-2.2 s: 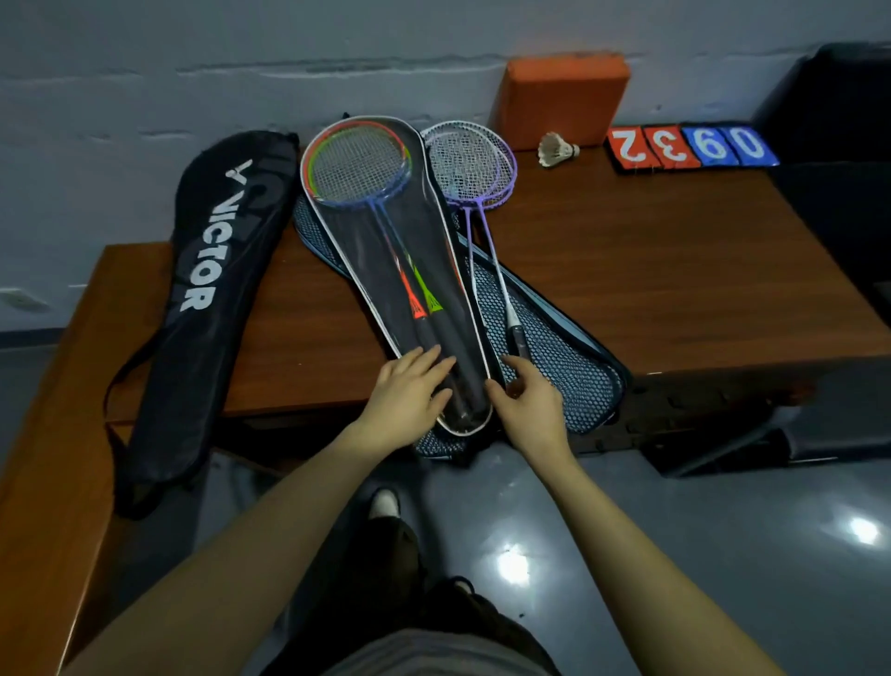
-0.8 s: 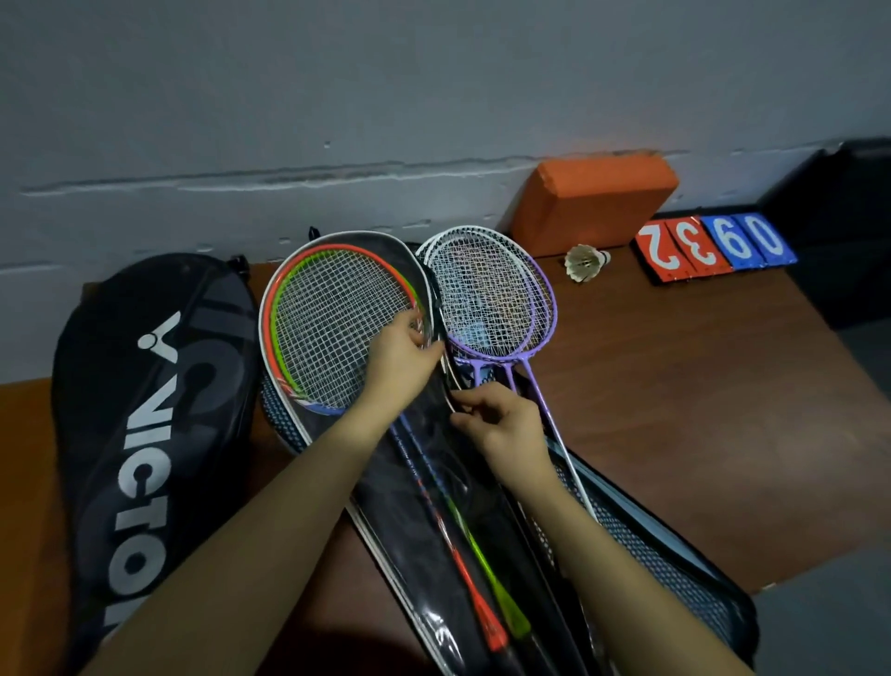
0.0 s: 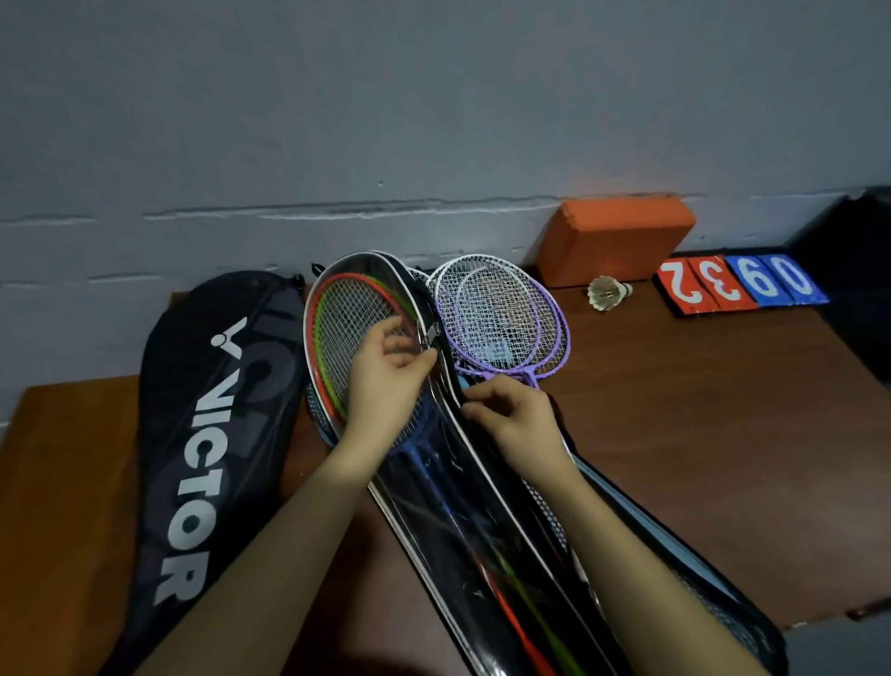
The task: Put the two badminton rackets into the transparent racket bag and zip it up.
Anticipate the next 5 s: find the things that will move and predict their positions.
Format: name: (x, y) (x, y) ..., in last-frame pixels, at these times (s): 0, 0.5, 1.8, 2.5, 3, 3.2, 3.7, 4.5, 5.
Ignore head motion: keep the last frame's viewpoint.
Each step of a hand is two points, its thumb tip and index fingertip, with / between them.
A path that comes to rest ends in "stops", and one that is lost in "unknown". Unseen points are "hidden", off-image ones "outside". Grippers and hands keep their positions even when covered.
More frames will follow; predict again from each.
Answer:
transparent racket bag with orange and green rackets: (445, 495) (446, 494) (445, 495) (462, 502) (463, 505) (468, 501) (477, 510) (506, 547) (530, 550)
left hand: (435, 348)/(403, 313) (427, 306)/(398, 277) (409, 299)/(407, 284) (482, 422)/(486, 411) (495, 405)/(494, 404) (488, 400)/(489, 400) (568, 543)/(576, 518) (617, 628)/(625, 602) (637, 603)/(633, 591)
right hand: (465, 405)/(462, 396) (464, 409)/(456, 399) (470, 409)/(478, 409) (498, 434)/(499, 434) (555, 496)/(553, 494) (595, 560)/(597, 562) (592, 562)/(586, 556) outside outside

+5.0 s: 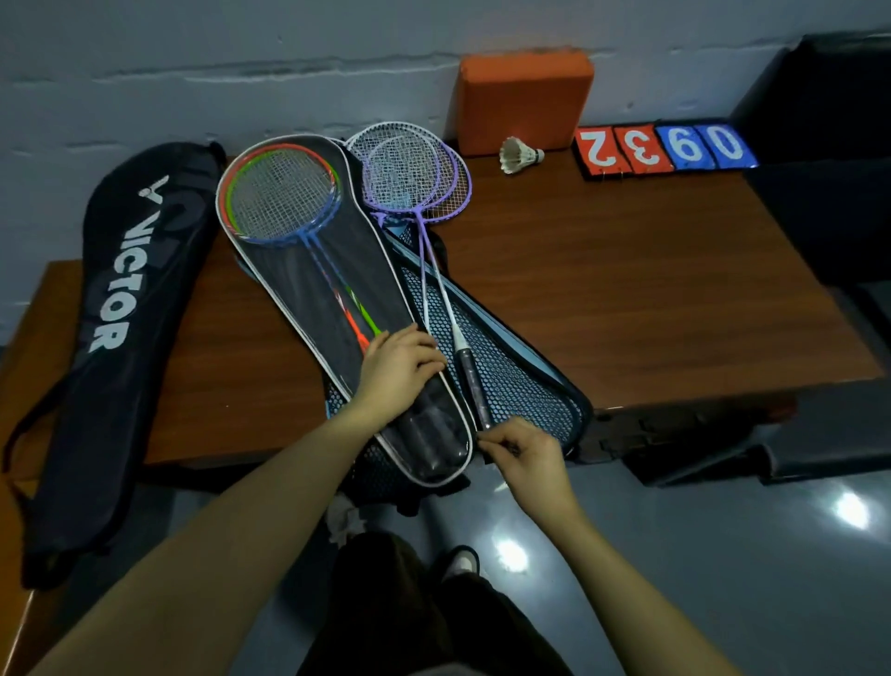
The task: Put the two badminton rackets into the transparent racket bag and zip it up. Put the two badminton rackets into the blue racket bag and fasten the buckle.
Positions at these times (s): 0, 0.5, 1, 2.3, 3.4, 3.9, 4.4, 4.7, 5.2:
transparent racket bag with orange and green rackets: (341, 295) (342, 285) (340, 294) (160, 293) (127, 328) (111, 323) stops
blue mesh racket bag: (445, 321) (445, 321) (445, 321) (445, 321) (445, 321) (445, 321) (445, 321) (416, 320) (408, 311)
left hand: (441, 355)/(448, 354) (413, 375)/(381, 337) (382, 383)/(342, 347) (68, 360)/(60, 324) (66, 411)/(77, 376) (125, 348)/(136, 329) (308, 312)/(300, 308) (326, 312)/(298, 292) (325, 292)/(294, 256)
right hand: (483, 443)/(479, 444) (464, 395)/(474, 364) (410, 374)/(417, 327) (172, 346)/(185, 309) (110, 390)/(126, 354) (221, 333)/(235, 315) (344, 309)/(370, 287) (363, 310)/(371, 276) (367, 303)/(370, 291)

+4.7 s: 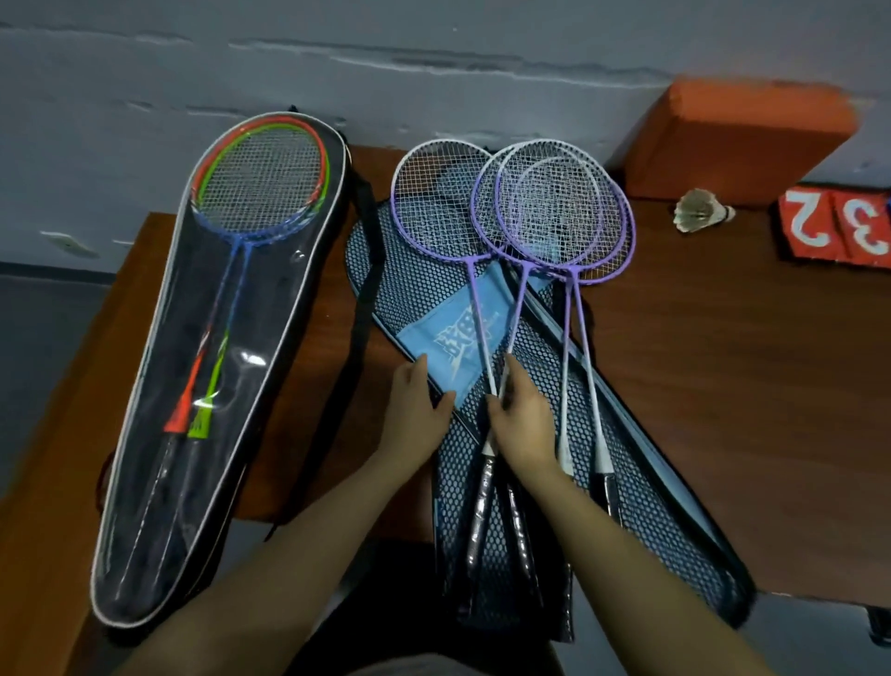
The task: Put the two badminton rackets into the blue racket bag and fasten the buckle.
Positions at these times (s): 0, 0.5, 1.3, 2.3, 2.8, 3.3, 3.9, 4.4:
blue mesh racket bag: (529, 383) (524, 375) (512, 357) (441, 353) (429, 361) (429, 361) (429, 361) (436, 364)
pair of purple and white badminton rackets: (497, 362) (500, 359) (543, 344) (495, 317) (585, 366) (626, 384) (680, 386) (615, 381)
pair of purple and white badminton rackets: (579, 369) (579, 369) (579, 369) (579, 369) (553, 367) (551, 373) (609, 383) (609, 387)
left hand: (452, 391)/(421, 353) (456, 368)/(428, 316) (467, 323)/(464, 259) (364, 326)/(338, 288) (535, 430)/(531, 398) (575, 467)/(554, 420) (651, 481)/(615, 446) (520, 428)/(506, 391)
right hand: (492, 394)/(508, 352) (497, 384)/(502, 367) (540, 374)/(539, 340) (497, 353)/(506, 319) (580, 388)/(587, 361) (634, 415)/(633, 385) (696, 419)/(693, 383) (628, 403)/(630, 371)

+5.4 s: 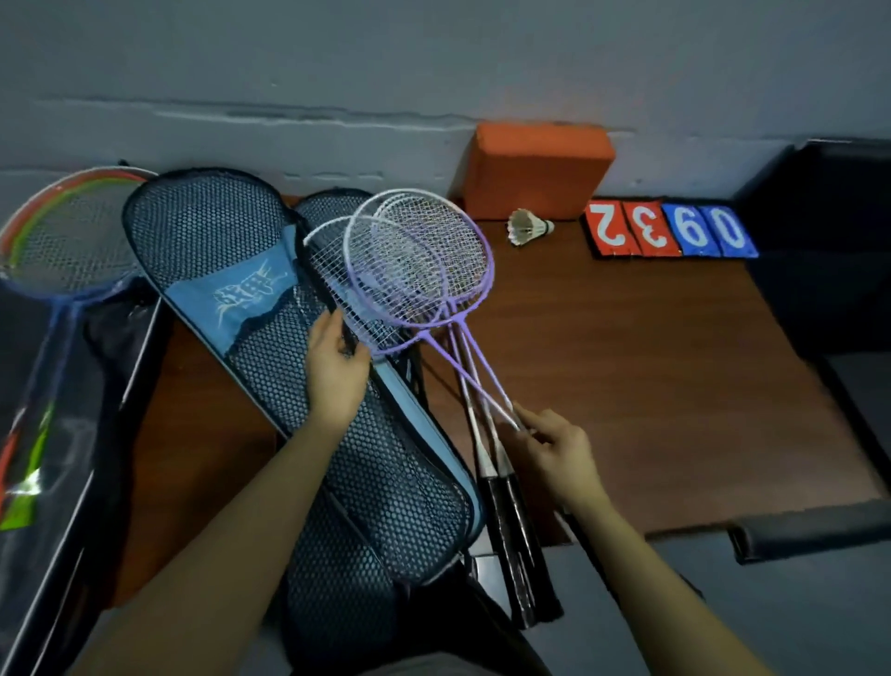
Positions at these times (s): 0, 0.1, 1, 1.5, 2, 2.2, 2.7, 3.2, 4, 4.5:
blue mesh racket bag: (313, 362) (315, 367) (310, 369) (273, 368) (259, 374) (258, 369) (255, 375) (249, 367) (265, 393) (246, 412)
pair of purple and white badminton rackets: (494, 397) (483, 407) (384, 406) (351, 406) (330, 397) (333, 398) (311, 388) (323, 404) (337, 423) (281, 444)
left hand: (364, 340)/(340, 305) (371, 342)/(343, 300) (350, 368)/(353, 323) (315, 350)/(316, 303) (266, 379)/(271, 333) (279, 367)/(276, 322) (272, 377)/(267, 335) (352, 444)/(343, 412) (401, 551)/(404, 513) (364, 601)/(354, 555)
right hand: (517, 431)/(509, 403) (509, 438)/(497, 412) (394, 439)/(392, 405) (360, 437)/(358, 412) (358, 424)/(351, 404) (362, 424)/(358, 403) (332, 411)/(324, 386) (405, 491)/(396, 450) (485, 584)/(460, 529) (401, 597)/(388, 531)

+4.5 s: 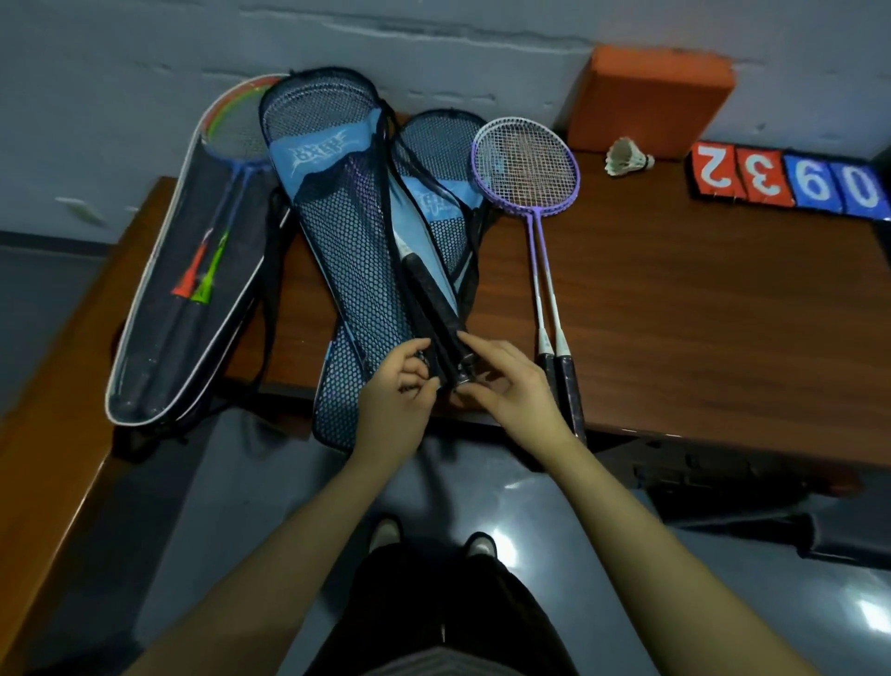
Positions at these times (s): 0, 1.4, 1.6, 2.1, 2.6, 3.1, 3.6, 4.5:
blue mesh racket bag: (365, 237) (347, 220) (367, 224) (424, 242) (405, 225) (404, 230) (379, 215) (373, 227)
pair of purple and white badminton rackets: (394, 237) (363, 212) (371, 216) (437, 252) (423, 243) (412, 240) (390, 226) (381, 244)
left hand: (433, 379)/(431, 341) (429, 343)/(416, 307) (447, 340)/(453, 309) (504, 356)/(499, 340) (416, 203)/(417, 181) (398, 177)/(400, 166) (395, 140)/(388, 132) (366, 140)/(362, 109)
right hand: (461, 387)/(461, 330) (452, 334)/(452, 306) (474, 340)/(469, 314) (551, 339)/(547, 320) (456, 230)/(458, 221) (429, 198)/(430, 199) (400, 171)/(399, 172) (397, 169)/(393, 158)

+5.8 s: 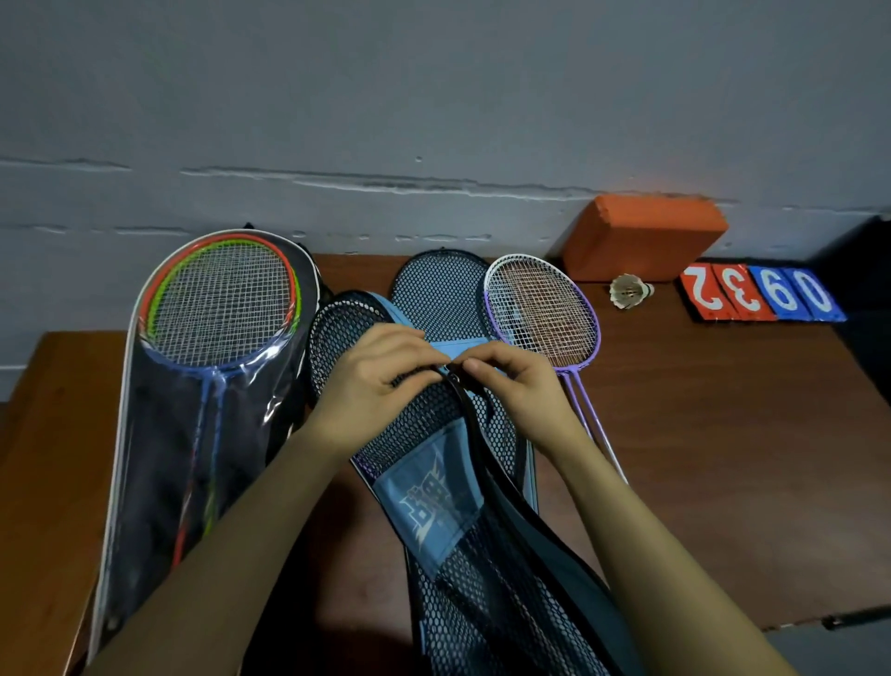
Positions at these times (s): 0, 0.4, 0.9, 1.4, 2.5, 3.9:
blue mesh racket bag: (473, 523) (465, 518) (462, 524) (458, 527) (516, 559) (575, 549)
pair of purple and white badminton rackets: (494, 557) (485, 558) (484, 558) (480, 561) (537, 583) (585, 570)
left hand: (438, 369)/(443, 353) (436, 373)/(448, 357) (434, 370)/(440, 362) (431, 372)/(437, 363) (508, 446)/(509, 446) (604, 496)/(598, 478)
right hand: (463, 365)/(454, 363) (441, 349)/(443, 340) (460, 388)/(452, 370) (460, 378)/(456, 380) (555, 481)/(547, 481) (727, 590)/(728, 600)

